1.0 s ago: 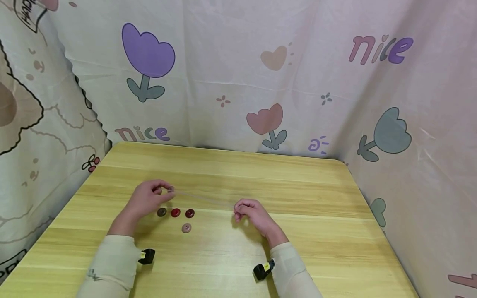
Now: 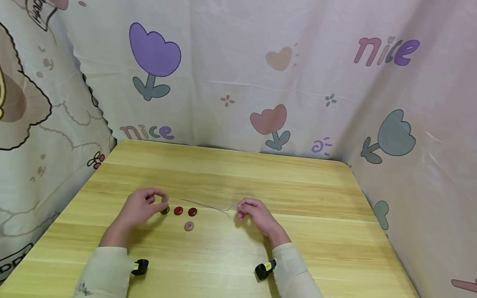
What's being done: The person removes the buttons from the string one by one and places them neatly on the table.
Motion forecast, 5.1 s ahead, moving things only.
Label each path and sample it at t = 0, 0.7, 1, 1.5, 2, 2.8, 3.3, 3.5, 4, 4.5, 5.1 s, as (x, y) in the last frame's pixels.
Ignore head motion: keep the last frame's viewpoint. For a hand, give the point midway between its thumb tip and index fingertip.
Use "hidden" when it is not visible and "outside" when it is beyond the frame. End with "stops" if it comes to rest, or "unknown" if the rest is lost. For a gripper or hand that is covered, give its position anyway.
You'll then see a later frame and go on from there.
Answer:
pale pink button: (165, 199) (169, 216) (172, 220) (174, 224) stops
thin string: (211, 207) (211, 207) (211, 207) (211, 207) (211, 207) (211, 207) (217, 208) (223, 210) (233, 208) (231, 207) (226, 204)
left hand: (160, 202) (164, 221) (167, 225) (168, 229) (170, 229) (186, 203) (208, 200) (215, 202) (227, 209) (226, 208) (221, 202)

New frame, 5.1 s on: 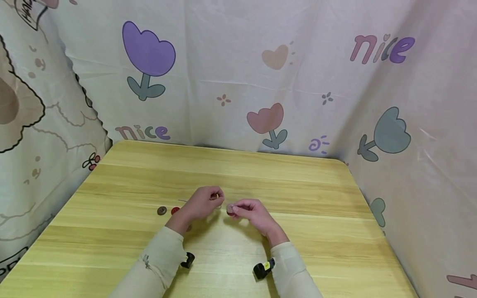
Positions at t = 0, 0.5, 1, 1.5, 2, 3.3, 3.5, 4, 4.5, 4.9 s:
left hand: (218, 202) (219, 198) (222, 200) (221, 198) (221, 199) (221, 202) (219, 201) (227, 208) stops

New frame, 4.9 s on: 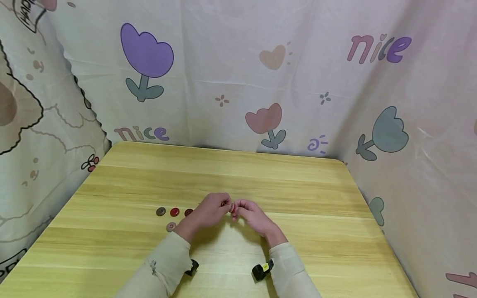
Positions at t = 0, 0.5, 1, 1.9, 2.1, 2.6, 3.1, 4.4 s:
pale pink button: (232, 208) (232, 209) (229, 208) (217, 205) (213, 204) (202, 201) (190, 201) (165, 204)
thin string: (230, 207) (226, 208) (222, 208) (223, 207) (221, 206) (215, 204) (210, 204) (199, 206)
left hand: (225, 209) (226, 211) (226, 213) (213, 209) (208, 208) (197, 205) (185, 203) (160, 206)

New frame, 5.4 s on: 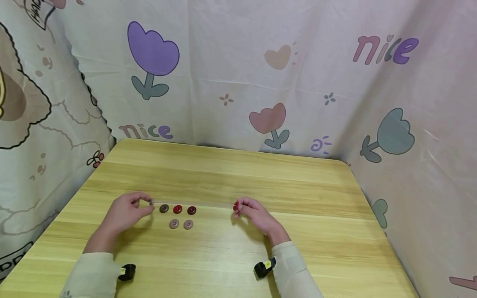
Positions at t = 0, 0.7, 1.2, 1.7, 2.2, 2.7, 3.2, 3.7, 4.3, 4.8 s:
pale pink button: (151, 204) (157, 219) (158, 222) stops
thin string: (195, 204) (201, 212) (201, 212) (200, 212) (202, 211) (207, 211) (213, 211) (228, 207) stops
left hand: (145, 206) (151, 224) (153, 226) (155, 224) (171, 203) (193, 200) (208, 202) (222, 208) (225, 209) (231, 209)

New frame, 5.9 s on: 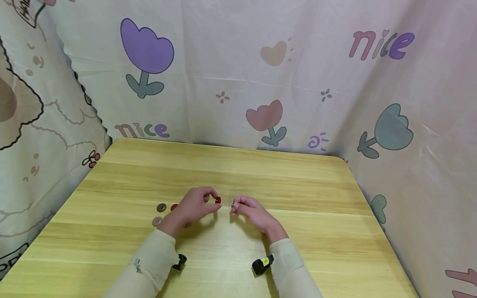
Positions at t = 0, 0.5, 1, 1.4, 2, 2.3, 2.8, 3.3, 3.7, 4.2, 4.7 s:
red button: (218, 200) (208, 197) (193, 192) (183, 190) (172, 187) (166, 185) (156, 184) (143, 181) (159, 193) (168, 211) (175, 227)
thin string: (225, 204) (219, 202) (211, 200) (207, 198) (202, 197) (199, 196) (195, 196) (198, 203) stops
left hand: (214, 205) (204, 202) (188, 197) (177, 195) (166, 192) (160, 190) (149, 188) (138, 185) (152, 197) (163, 216) (169, 233)

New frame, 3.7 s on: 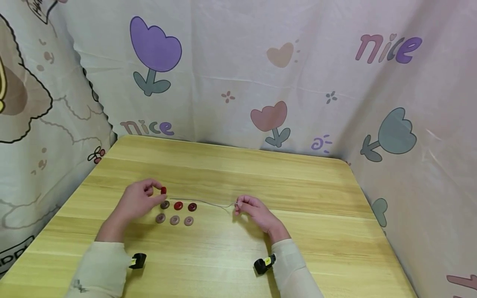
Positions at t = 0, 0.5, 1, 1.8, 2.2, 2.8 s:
red button: (163, 190) (172, 208) (179, 224) (183, 231) stops
thin string: (203, 201) (203, 202) (204, 202) (204, 202) (204, 202) (212, 208)
left hand: (157, 194) (167, 212) (173, 230) (177, 236) (178, 238) (176, 228)
right hand: (232, 207) (233, 207) (233, 207) (233, 207) (233, 207) (246, 213)

